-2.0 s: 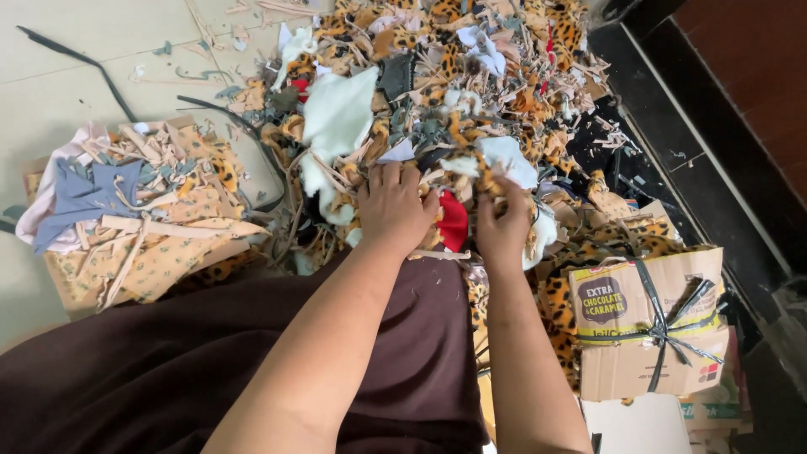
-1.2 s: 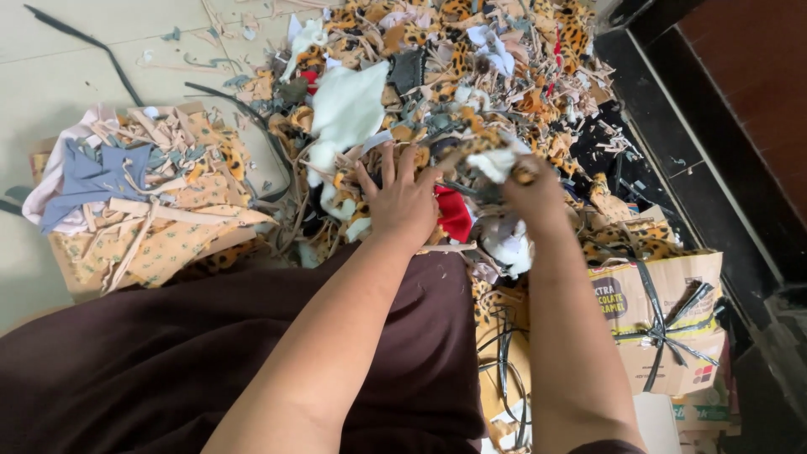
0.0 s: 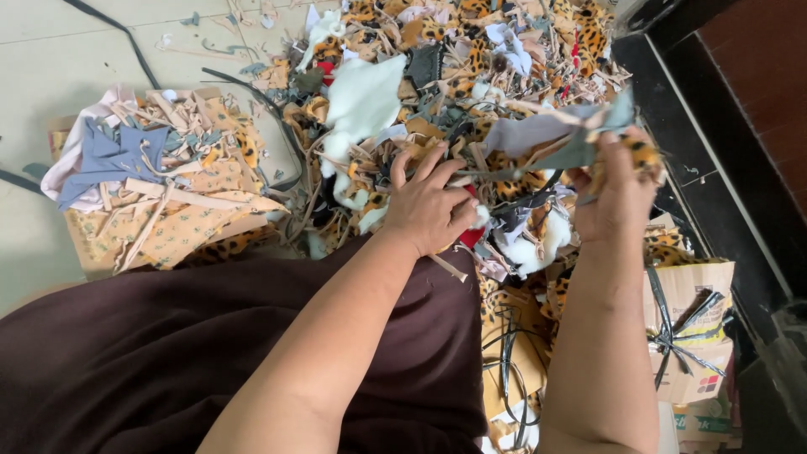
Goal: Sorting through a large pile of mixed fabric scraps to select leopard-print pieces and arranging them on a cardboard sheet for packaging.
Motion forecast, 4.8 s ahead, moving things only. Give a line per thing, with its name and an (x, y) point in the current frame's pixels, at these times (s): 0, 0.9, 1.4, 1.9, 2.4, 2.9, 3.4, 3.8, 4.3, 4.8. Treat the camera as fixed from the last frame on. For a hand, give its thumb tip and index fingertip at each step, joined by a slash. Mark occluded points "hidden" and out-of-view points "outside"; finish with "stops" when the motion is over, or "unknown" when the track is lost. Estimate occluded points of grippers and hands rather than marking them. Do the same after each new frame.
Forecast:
bunch of lavender, grey and beige scraps: (570, 136) (635, 54) (615, 78) (555, 109) (528, 145) (619, 91) (456, 81) (119, 126) (172, 179) (152, 189)
long leopard-print strip: hidden (564, 48) (525, 99) (430, 65) (401, 99) stops
left hand: (475, 203)/(470, 209) (463, 208)/(467, 180) (494, 147)/(471, 72) (365, 85)/(381, 87) (431, 156)/(445, 118) (435, 204)/(438, 165) (309, 130)/(351, 91) (26, 124)/(84, 116) (132, 182)/(133, 175) (95, 161)/(89, 155)
right hand: (603, 136)/(613, 126) (673, 26)/(681, 17) (666, 41)/(627, 26) (586, 85)/(582, 90) (518, 152)/(520, 146) (614, 87)/(626, 75) (462, 78)/(476, 58) (128, 127)/(139, 112) (196, 177)/(208, 148) (191, 193)/(166, 149)

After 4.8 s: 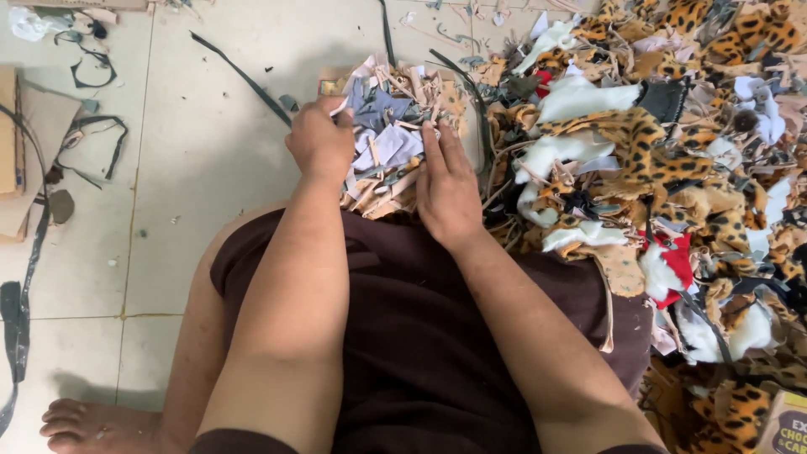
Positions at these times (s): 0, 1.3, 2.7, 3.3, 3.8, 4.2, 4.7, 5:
bunch of beige strips and small scraps: hidden hidden (700, 250) outside (440, 86) (400, 102) (392, 118) (389, 110)
small leopard-print piece: hidden hidden (767, 238) (757, 218) (356, 87) (320, 110) (340, 95) (351, 105)
left hand: (347, 113)/(343, 107) (595, 196)/(608, 159) (652, 270)/(667, 262) (628, 175)/(669, 165) (364, 81)/(366, 63) (321, 105)/(322, 85) (355, 123)/(327, 106) (312, 90)/(331, 86)
right hand: (423, 166)/(425, 124) (676, 246)/(682, 204) (683, 266)/(698, 261) outside/(793, 202) (440, 87)/(447, 83) (434, 94)/(424, 81) (421, 127)/(396, 108) (414, 109)/(382, 74)

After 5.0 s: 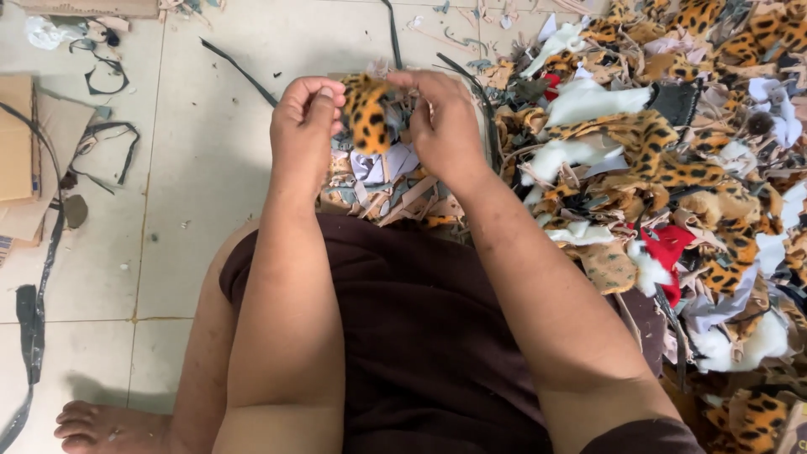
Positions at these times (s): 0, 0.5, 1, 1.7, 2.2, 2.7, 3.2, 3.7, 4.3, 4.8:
long leopard-print strip: (633, 131) (633, 131) (633, 131) (633, 131) (633, 131) (633, 131) (660, 129) (480, 108) (380, 116) (415, 125)
small leopard-print piece: (367, 111) (346, 102) (333, 63) (381, 53) (387, 82) (405, 85) stops
left hand: (325, 95)/(343, 90) (328, 112)/(335, 96) (338, 92)/(334, 70) (344, 71)/(350, 42) (346, 99)/(366, 50) (397, 110)/(402, 66) (546, 185)/(573, 172) (462, 92)/(481, 75) (344, 98)/(309, 112) (397, 132)/(387, 106)
right hand: (424, 112)/(393, 78) (355, 93)/(352, 93) (342, 50)/(333, 33) (427, 24)/(428, 28) (437, 113)/(411, 74) (439, 125)/(437, 86) (708, 125)/(727, 102) (527, 139)/(524, 100) (460, 117)/(450, 109) (400, 164)/(402, 130)

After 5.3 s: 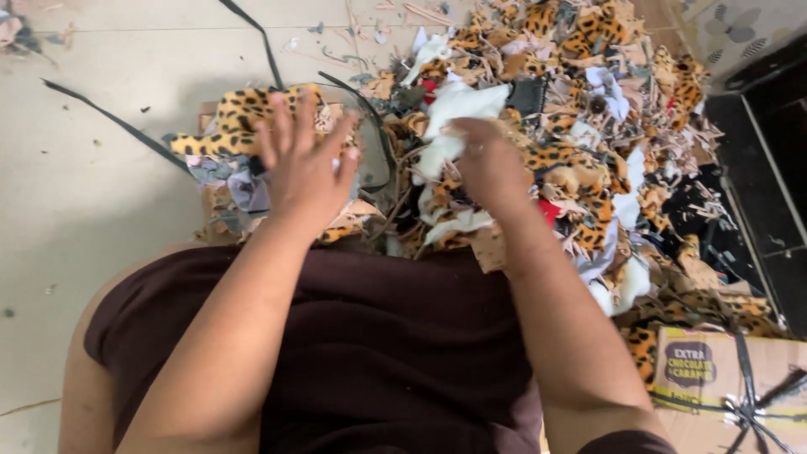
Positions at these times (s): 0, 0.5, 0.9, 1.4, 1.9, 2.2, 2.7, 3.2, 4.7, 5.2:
narrow leopard-print piece: (530, 158) (552, 141) (487, 149) (465, 136) (263, 144) (151, 145) (198, 177) (225, 203) stops
wide leopard-print piece: hidden hidden hidden hidden hidden hidden hidden hidden (649, 158) (400, 167)
left hand: (354, 147)/(355, 119) (501, 184)/(514, 171) (446, 195)/(458, 160) (445, 206)/(460, 198) (295, 119)/(303, 128) (186, 94)/(185, 97) (214, 112)/(211, 113) (242, 126)/(236, 95) (496, 218)/(506, 211) (368, 146)/(366, 176)
right hand: (467, 155)/(453, 124) (616, 95)/(604, 111) (521, 140)/(494, 136) (492, 108)/(503, 116) (310, 179)/(326, 119) (251, 195)/(246, 164) (245, 220)/(235, 204) (299, 173)/(294, 139) (672, 148)/(671, 145) (450, 140)/(445, 144)

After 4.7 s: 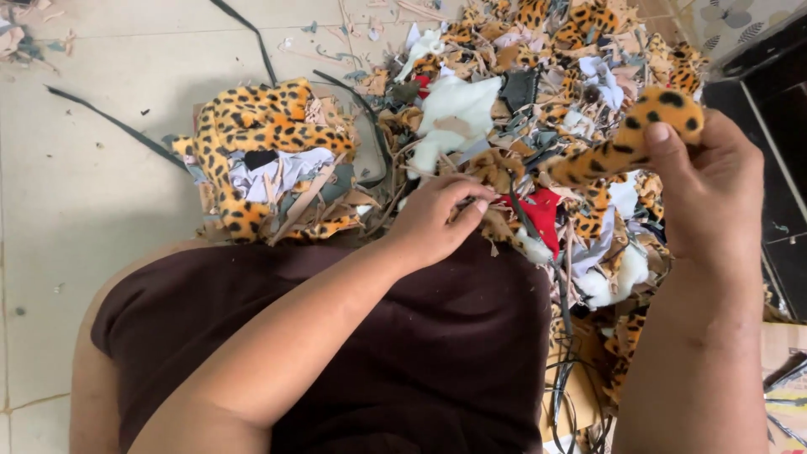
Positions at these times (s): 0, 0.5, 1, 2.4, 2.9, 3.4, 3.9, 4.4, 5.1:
wide leopard-print piece: (630, 139) (382, 154) (288, 180) (284, 189) stops
oblong leopard-print piece: hidden hidden hidden (440, 215) (449, 200) (325, 153) (163, 142) (195, 148) (211, 150)
left hand: (483, 204)/(494, 198) (350, 133)/(351, 164) (251, 185)/(227, 156) (432, 213)/(424, 209) (434, 178)/(431, 176) (300, 153)/(295, 157) (119, 119)/(121, 111) (185, 96)/(177, 81) (260, 139)/(251, 108)
right hand: (653, 128)/(653, 125) (434, 127)/(429, 131) (337, 154)/(336, 140) (502, 217)/(500, 205) (447, 195)/(449, 177) (356, 149)/(366, 137) (236, 175)/(255, 179) (216, 223)/(201, 206) (275, 187)/(282, 143)

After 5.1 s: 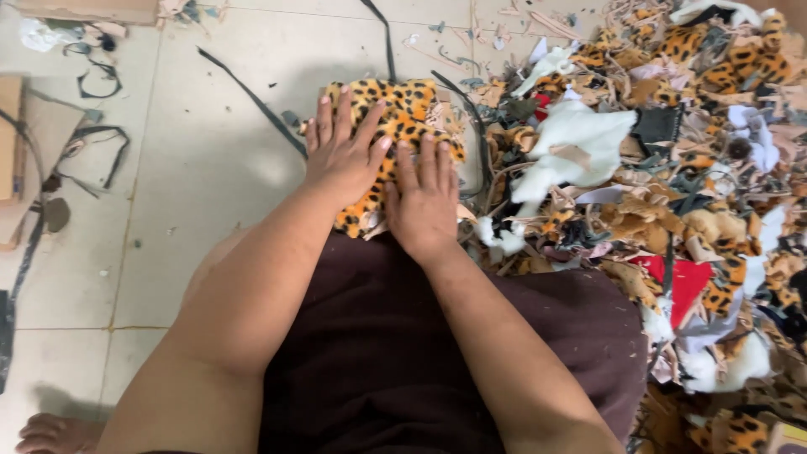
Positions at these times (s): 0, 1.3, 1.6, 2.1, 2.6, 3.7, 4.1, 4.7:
leopard-print piece with tan backing: hidden outside outside (571, 181) (447, 160) (437, 127) (448, 131) (448, 131)
left hand: (386, 135)/(381, 102) (718, 267)/(733, 259) (748, 243)/(742, 245) (574, 179)/(539, 138) (440, 156)/(436, 153) (444, 69)/(454, 83) (456, 114)/(461, 101) (630, 219)/(656, 195)
right hand: (386, 183)/(402, 142) outside outside (589, 182)/(594, 188) (487, 173)/(489, 133) (450, 161)/(451, 138) (428, 176)/(445, 138) (679, 221)/(707, 175)

